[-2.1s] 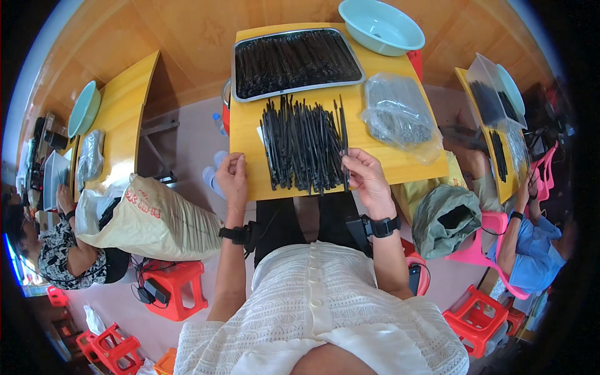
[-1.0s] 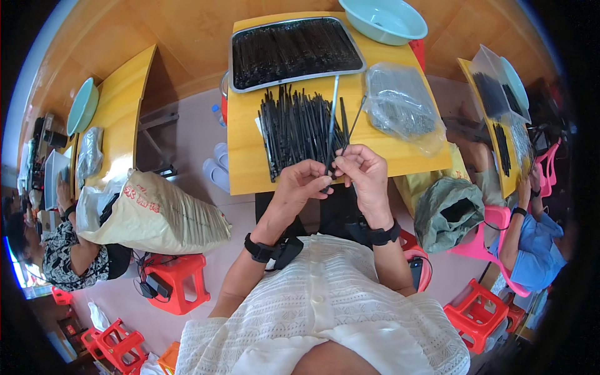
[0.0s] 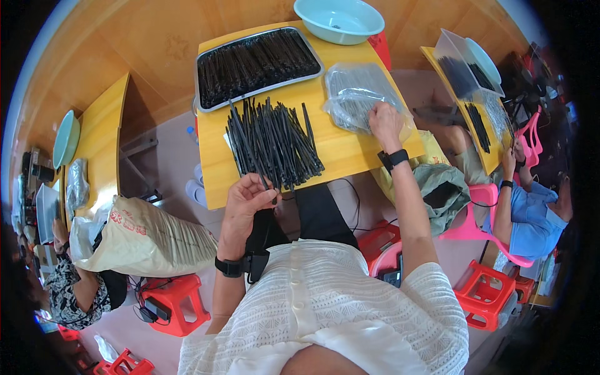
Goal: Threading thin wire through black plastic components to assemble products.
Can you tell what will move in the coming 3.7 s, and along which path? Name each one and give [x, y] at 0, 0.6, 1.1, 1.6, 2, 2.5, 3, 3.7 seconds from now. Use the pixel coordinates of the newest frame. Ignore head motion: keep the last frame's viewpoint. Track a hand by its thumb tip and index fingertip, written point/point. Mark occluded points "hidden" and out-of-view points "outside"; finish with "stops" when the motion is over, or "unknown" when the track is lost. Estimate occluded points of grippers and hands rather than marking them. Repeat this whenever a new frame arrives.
black hinged plastic rib: [262, 167] [261, 167] [265, 166] [275, 156] [274, 160] [274, 159] [278, 158] [277, 162]
thin metal wire: hidden [375, 105] [404, 136] [378, 160] [294, 168] [291, 168] [293, 163] [293, 172]
left hand: [272, 191]/[267, 184] [270, 191]/[265, 185] [274, 192]/[269, 184] [294, 197]/[287, 184] [291, 198]/[282, 178] [290, 199]/[281, 174] [291, 200]/[283, 175] [288, 193]/[284, 188]
right hand: [370, 111]/[376, 112] [378, 114]/[378, 118] [412, 142]/[414, 144] [379, 163]/[378, 157] [297, 171]/[295, 167] [296, 178]/[294, 175] stops

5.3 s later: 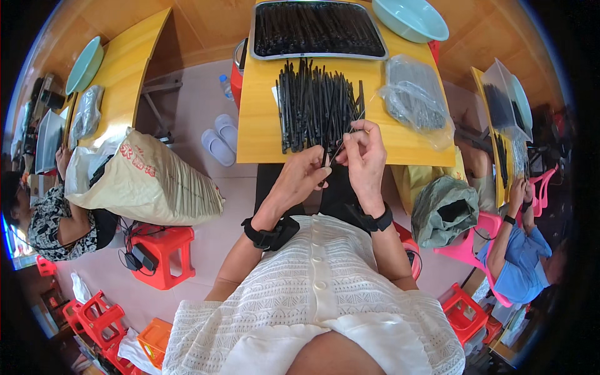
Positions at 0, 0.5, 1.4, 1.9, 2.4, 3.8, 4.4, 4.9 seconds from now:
black hinged plastic rib: [329, 139] [326, 143] [325, 137] [326, 143] [324, 141] [278, 126] [273, 123] [277, 120]
thin metal wire: [339, 148] [335, 153] [332, 153] [331, 156] [330, 160] [325, 162] hidden hidden
left hand: [328, 170]/[319, 171] [329, 163]/[326, 163] [328, 161]/[329, 160] [330, 165]/[329, 167] [327, 162]/[326, 162] [285, 127]/[286, 127] [289, 129]/[287, 129] [292, 131]/[292, 131]
right hand: [348, 137]/[353, 127] [340, 140]/[345, 129] [336, 146]/[337, 132] [339, 140]/[341, 117] [334, 147]/[333, 143] [339, 170]/[334, 158] [331, 174]/[320, 160] [328, 173]/[321, 160]

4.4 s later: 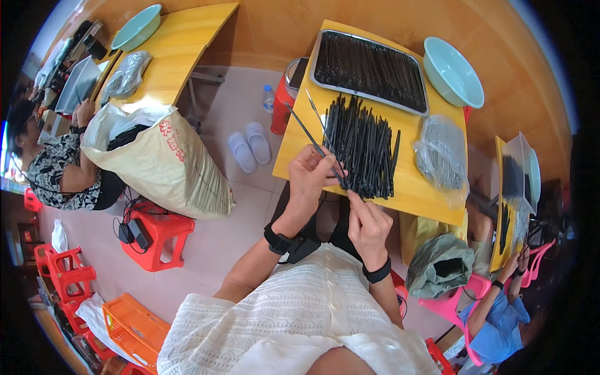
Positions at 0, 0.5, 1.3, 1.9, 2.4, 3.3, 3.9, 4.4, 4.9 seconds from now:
black hinged plastic rib: [319, 148] [322, 146] [332, 131] [338, 55] [352, 53] hidden hidden hidden hidden
left hand: [332, 158]/[330, 157] [334, 160]/[334, 160] [339, 144]/[340, 143] [339, 52]/[345, 56] [354, 62]/[352, 64] [361, 81]/[360, 76] [343, 84]/[346, 75] [350, 91]/[361, 73] [369, 83]/[371, 64]
right hand: [356, 208]/[352, 193] [353, 206]/[351, 193] [415, 201]/[415, 195] [410, 194]/[411, 189] [409, 193]/[410, 189] [409, 194]/[410, 189] [411, 192]/[413, 189] [407, 195]/[409, 190] [407, 194]/[410, 189]

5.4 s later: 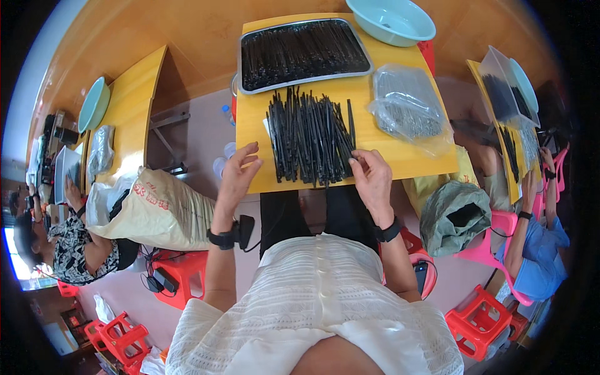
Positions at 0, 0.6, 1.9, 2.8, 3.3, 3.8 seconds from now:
black hinged plastic rib: hidden hidden [340, 143] [327, 150] [303, 143] [301, 143]
left hand: [260, 160]/[256, 146] [291, 158]/[279, 137] [331, 175]/[337, 165] [324, 179]/[323, 170] [312, 178]/[311, 168] [311, 178]/[308, 171]
right hand: [352, 162]/[356, 157] [330, 160]/[334, 148] [342, 173]/[339, 163] [333, 164]/[333, 160] [409, 122]/[413, 123] [412, 116]/[415, 124]

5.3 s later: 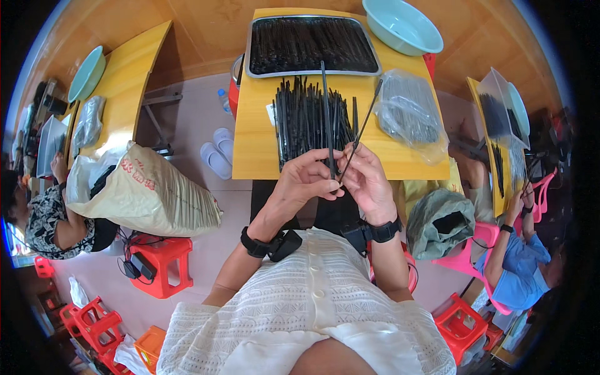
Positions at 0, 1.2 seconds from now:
thin metal wire: [345, 155] [347, 172]
right hand: [351, 155]/[351, 152] [353, 172]/[350, 169]

